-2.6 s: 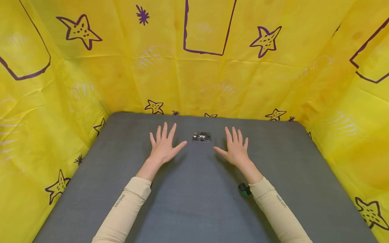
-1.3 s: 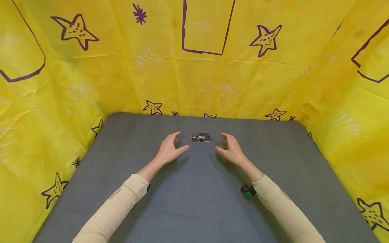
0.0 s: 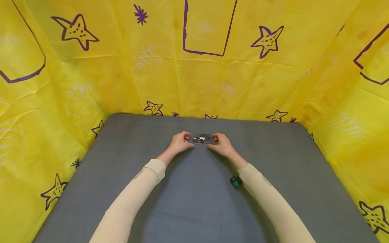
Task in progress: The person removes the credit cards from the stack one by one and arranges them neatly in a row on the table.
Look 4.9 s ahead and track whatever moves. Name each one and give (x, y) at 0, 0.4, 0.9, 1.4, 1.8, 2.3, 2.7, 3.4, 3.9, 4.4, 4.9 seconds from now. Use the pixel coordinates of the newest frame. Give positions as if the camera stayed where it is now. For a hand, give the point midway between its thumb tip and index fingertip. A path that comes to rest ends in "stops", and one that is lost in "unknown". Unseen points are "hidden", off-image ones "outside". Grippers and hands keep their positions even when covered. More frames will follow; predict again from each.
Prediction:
black VIP card: (202, 138) (201, 138) (202, 138) (202, 138) (202, 138) (201, 138) (201, 138) (200, 139) (196, 143) (189, 149) (182, 155)
left hand: (190, 140) (191, 139) (192, 140) (193, 139) (193, 139) (193, 139) (193, 139) (191, 140) (185, 144) (179, 151) (172, 157)
right hand: (209, 141) (208, 140) (207, 140) (207, 140) (207, 139) (207, 139) (207, 139) (206, 141) (202, 145) (196, 151) (189, 158)

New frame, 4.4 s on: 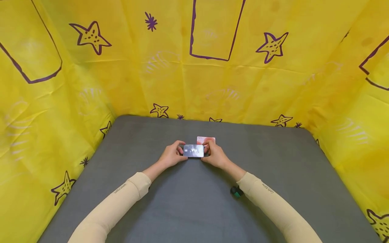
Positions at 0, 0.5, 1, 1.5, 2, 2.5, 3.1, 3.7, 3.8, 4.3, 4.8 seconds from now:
black VIP card: (193, 151) (186, 156) (176, 163) (164, 166) (155, 166) (150, 165) stops
left hand: (184, 152) (176, 158) (165, 165) (152, 167) (144, 167) (139, 166) (138, 166) (139, 165) (139, 165) (140, 167) (149, 167)
right hand: (201, 153) (193, 159) (182, 166) (170, 170) (161, 169) (157, 169) (156, 168) (156, 168) (156, 168) (157, 169) (160, 167)

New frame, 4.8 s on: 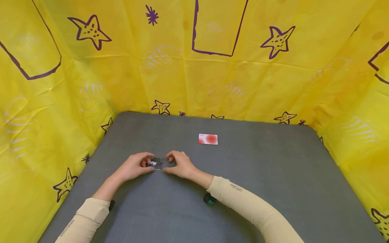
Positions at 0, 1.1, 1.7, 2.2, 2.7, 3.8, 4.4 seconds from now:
left hand: (151, 165) (174, 165) (187, 160) (195, 156) (198, 151) (199, 144) (197, 142)
right hand: (162, 165) (182, 164) (196, 161) (203, 159) (210, 153) (215, 144) (215, 142)

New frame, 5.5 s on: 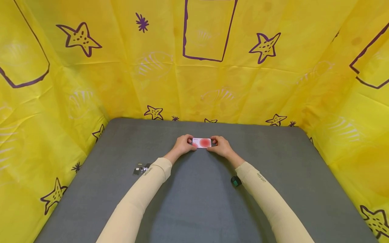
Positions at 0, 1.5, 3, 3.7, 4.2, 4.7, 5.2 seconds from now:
red and white card: (202, 143) (202, 142) (201, 145) (197, 154) (194, 159) (190, 165) (185, 168)
left hand: (193, 144) (192, 143) (191, 146) (187, 154) (184, 160) (179, 166) (174, 170)
right hand: (207, 144) (207, 143) (206, 147) (203, 156) (200, 162) (196, 167) (192, 171)

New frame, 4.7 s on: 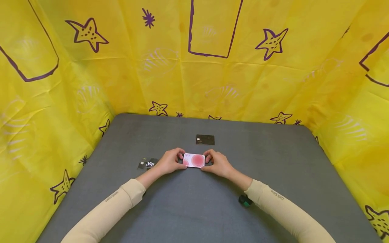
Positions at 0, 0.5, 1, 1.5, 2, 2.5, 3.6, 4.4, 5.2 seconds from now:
red and white card: (194, 161) (189, 164) (182, 166) (175, 167) (173, 166) (173, 165) (172, 165) (173, 165) (175, 167)
left hand: (183, 162) (178, 165) (171, 167) (164, 168) (161, 167) (161, 167) (160, 166) (161, 166) (170, 164)
right hand: (200, 164) (195, 167) (188, 170) (182, 171) (179, 170) (178, 170) (178, 169) (178, 169) (183, 164)

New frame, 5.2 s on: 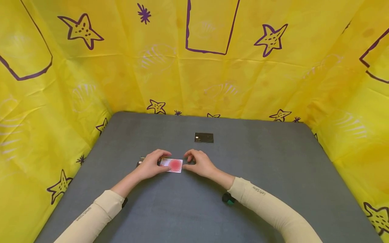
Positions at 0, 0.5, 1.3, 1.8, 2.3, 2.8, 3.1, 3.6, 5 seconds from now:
left hand: (168, 163) (175, 161) (190, 158) (194, 154) (194, 149) (193, 145) (193, 142) (193, 139) (195, 139)
right hand: (181, 163) (188, 163) (201, 160) (206, 156) (210, 151) (211, 147) (211, 143) (210, 140) (209, 139)

